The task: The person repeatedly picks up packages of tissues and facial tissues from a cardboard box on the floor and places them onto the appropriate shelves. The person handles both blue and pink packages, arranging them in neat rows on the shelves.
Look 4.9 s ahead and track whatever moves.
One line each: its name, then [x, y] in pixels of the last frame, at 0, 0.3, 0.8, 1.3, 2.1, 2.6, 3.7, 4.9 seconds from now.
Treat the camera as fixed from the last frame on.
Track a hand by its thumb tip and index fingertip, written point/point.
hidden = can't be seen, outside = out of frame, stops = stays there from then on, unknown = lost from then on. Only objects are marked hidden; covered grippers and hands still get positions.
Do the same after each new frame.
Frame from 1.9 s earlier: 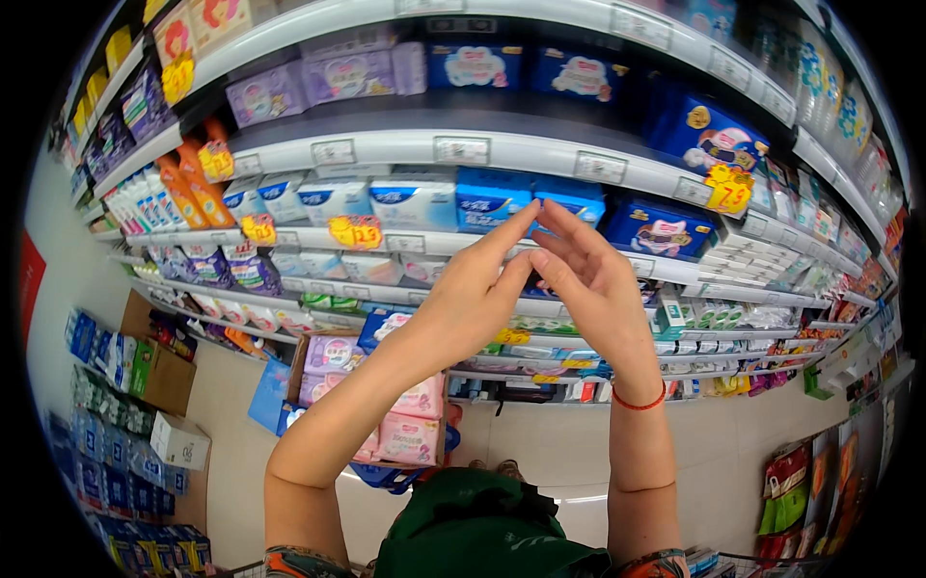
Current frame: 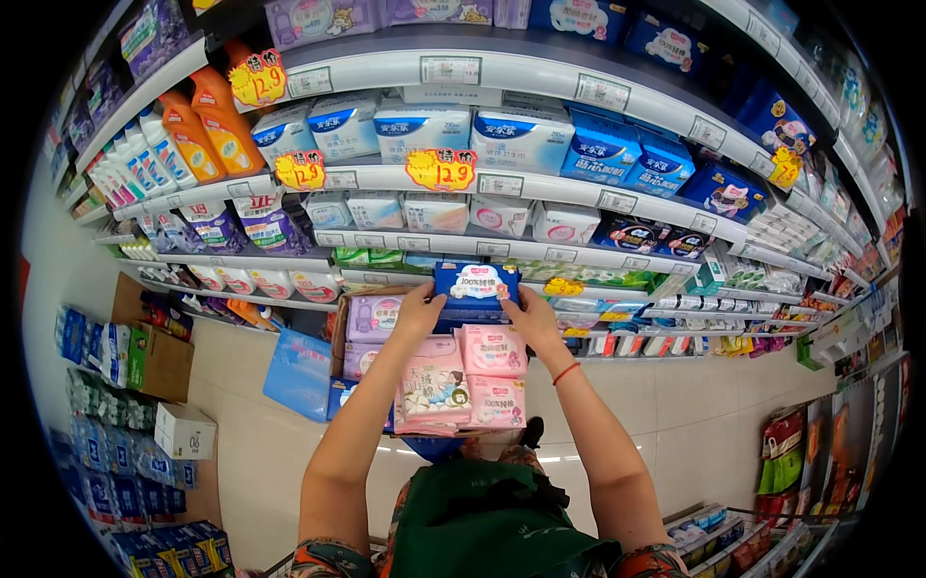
dark blue tissue pack with cloud label: [476, 286] [486, 275] [565, 236] [691, 160] [701, 65] [695, 71] [680, 55] [682, 58]
left hand: [443, 295]/[441, 288] [449, 291]/[438, 272] [511, 267]/[498, 226] [626, 182]/[615, 129] [653, 62]/[629, 19] [651, 72]/[643, 18] [621, 47]/[627, 5] [572, 187]/[588, 145]
right hand: [502, 301]/[515, 289] [516, 288]/[526, 279] [605, 261]/[615, 245] [717, 204]/[726, 186] [724, 100]/[742, 91] [713, 103]/[736, 71] [689, 76]/[681, 79] [590, 190]/[590, 161]

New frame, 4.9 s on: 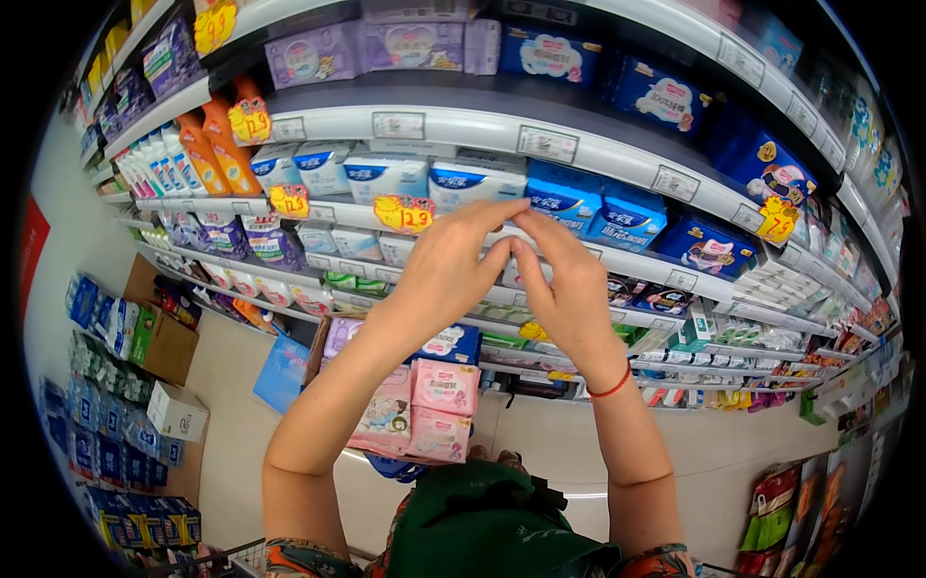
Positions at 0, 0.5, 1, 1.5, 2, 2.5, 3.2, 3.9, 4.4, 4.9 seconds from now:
dark blue tissue pack with cloud label: [449, 344] [449, 344] [440, 340] [449, 339] [445, 332] [423, 307] [445, 323] [483, 332] [567, 284] [668, 182]
left hand: [502, 243]/[523, 201] [436, 320]/[446, 289] [422, 345]/[423, 323] [424, 352]/[415, 337] [425, 336]/[408, 320] [414, 304]/[386, 286] [437, 341]/[426, 287] [455, 348]/[462, 283] [516, 322]/[509, 249] [611, 195]/[595, 139]
right hand: [516, 248]/[521, 218] [442, 321]/[443, 303] [461, 343]/[465, 333] [472, 352]/[490, 341] [469, 347]/[489, 329] [447, 341]/[468, 324] [457, 339]/[488, 319] [510, 340]/[535, 307] [617, 297]/[639, 270] [703, 219]/[719, 203]

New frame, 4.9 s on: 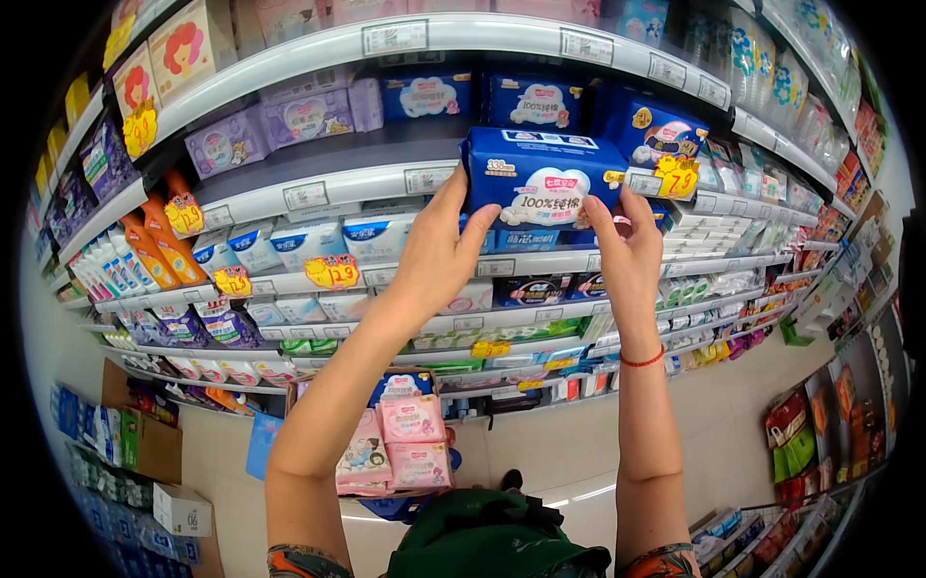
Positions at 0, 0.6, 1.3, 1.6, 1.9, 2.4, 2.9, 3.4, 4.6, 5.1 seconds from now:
dark blue tissue pack with cloud label: [544, 181] [551, 116] [548, 113] [545, 112] stops
left hand: [493, 208]/[472, 163] [510, 127]/[489, 104] [506, 129]/[489, 87] [502, 127]/[500, 81] [501, 126]/[497, 77] [488, 186]/[490, 129] [410, 299]/[404, 253] [392, 356]/[383, 324] [402, 403]/[389, 385] [391, 401]/[375, 384]
right hand: [587, 202]/[605, 183] [587, 143]/[614, 118] [571, 147]/[578, 118] [561, 146]/[569, 129] [563, 144]/[568, 126] [509, 199]/[506, 170] [419, 298]/[413, 276] [405, 349]/[405, 339] [413, 408]/[429, 376] [416, 404]/[442, 368]

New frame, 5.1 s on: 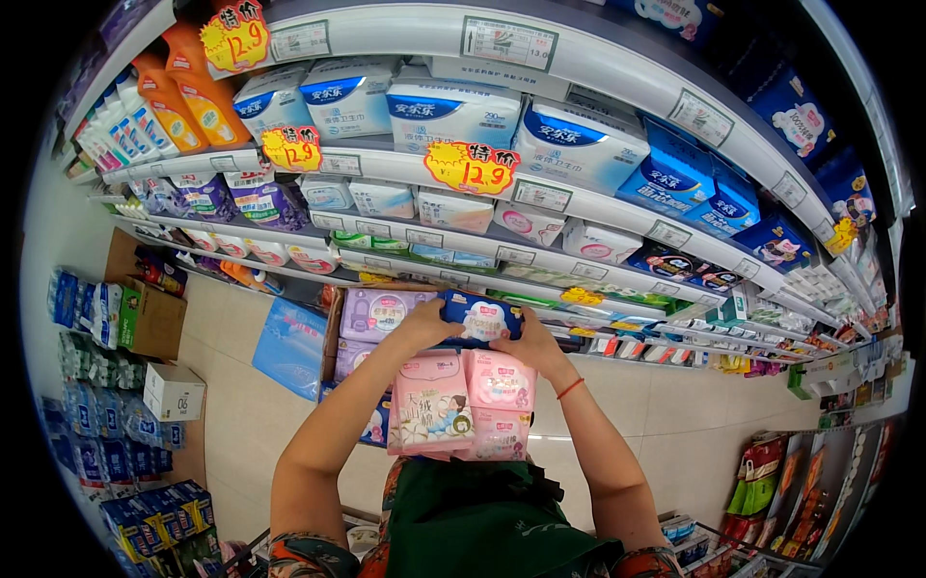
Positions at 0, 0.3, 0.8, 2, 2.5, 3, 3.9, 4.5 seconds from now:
dark blue tissue pack with cloud label: [482, 318] [481, 312] [490, 300] [759, 250] [829, 165] [817, 135] [812, 136] [808, 136]
left hand: [460, 332]/[439, 303] [456, 325]/[438, 291] [458, 317]/[445, 277] [696, 272]/[726, 204] [775, 160]/[799, 102] [771, 117]/[784, 55] [767, 126]/[790, 72] [687, 238]/[718, 167]
right hand: [492, 344]/[526, 305] [491, 342]/[527, 303] [509, 323]/[545, 288] [736, 292]/[797, 268] [812, 212]/[858, 202] [816, 171]/[855, 153] [813, 178]/[840, 151] [692, 263]/[725, 207]

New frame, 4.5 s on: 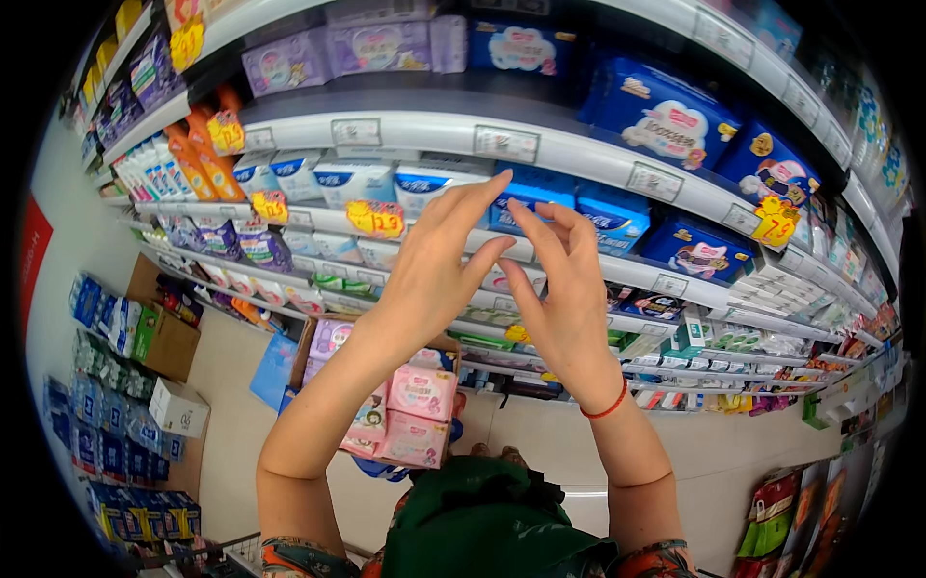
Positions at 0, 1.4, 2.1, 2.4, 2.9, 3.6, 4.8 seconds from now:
pink tissue pack with cartoon illustration: hidden [369, 398] [346, 380] [331, 350] [281, 238] [266, 6] outside
left hand: [502, 245]/[508, 177] [354, 393]/[346, 370] [335, 390]/[323, 356] [325, 372]/[311, 329] [284, 265]/[269, 204] [269, 46]/[259, 6] outside
right hand: [514, 266]/[517, 209] [388, 414]/[403, 399] [369, 411]/[380, 389] [361, 394]/[374, 361] [337, 313]/[362, 230] [335, 76]/outside outside

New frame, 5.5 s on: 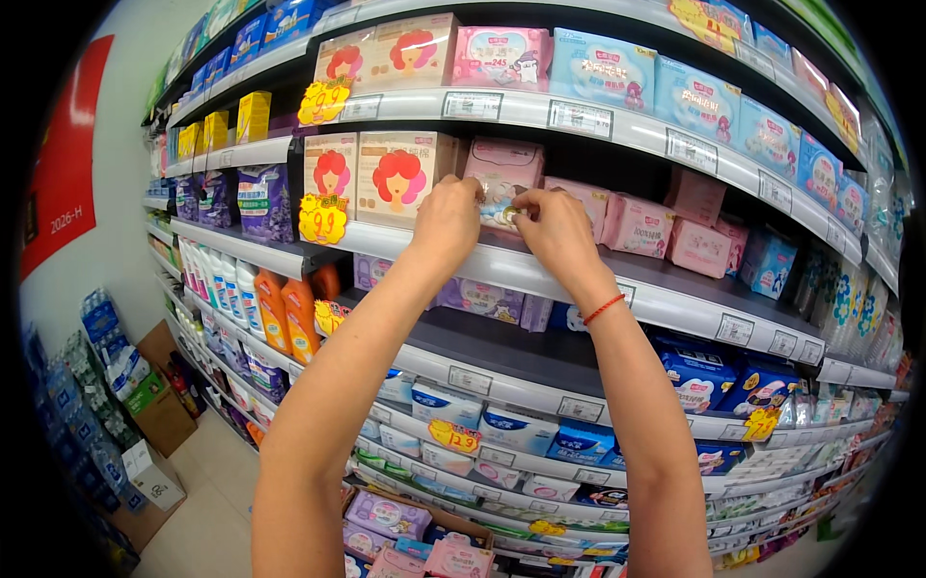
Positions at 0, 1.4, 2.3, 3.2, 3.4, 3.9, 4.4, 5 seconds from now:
pink tissue pack with cartoon illustration: [398, 566] [398, 566] [398, 566] [401, 577] [399, 577] [393, 567] [402, 541] [428, 480]
left hand: [468, 207]/[476, 196] [471, 287]/[476, 250] [389, 511]/[392, 481] outside/[380, 561] outside/[378, 559] [378, 574]/[372, 554] [380, 554]/[375, 526] [399, 506]/[391, 469]
right hand: [521, 217]/[522, 206] [484, 286]/[485, 250] [394, 514]/[395, 486] outside/[423, 573] outside/[417, 572] outside/[420, 562] [418, 568]/[434, 540] [448, 519]/[468, 480]

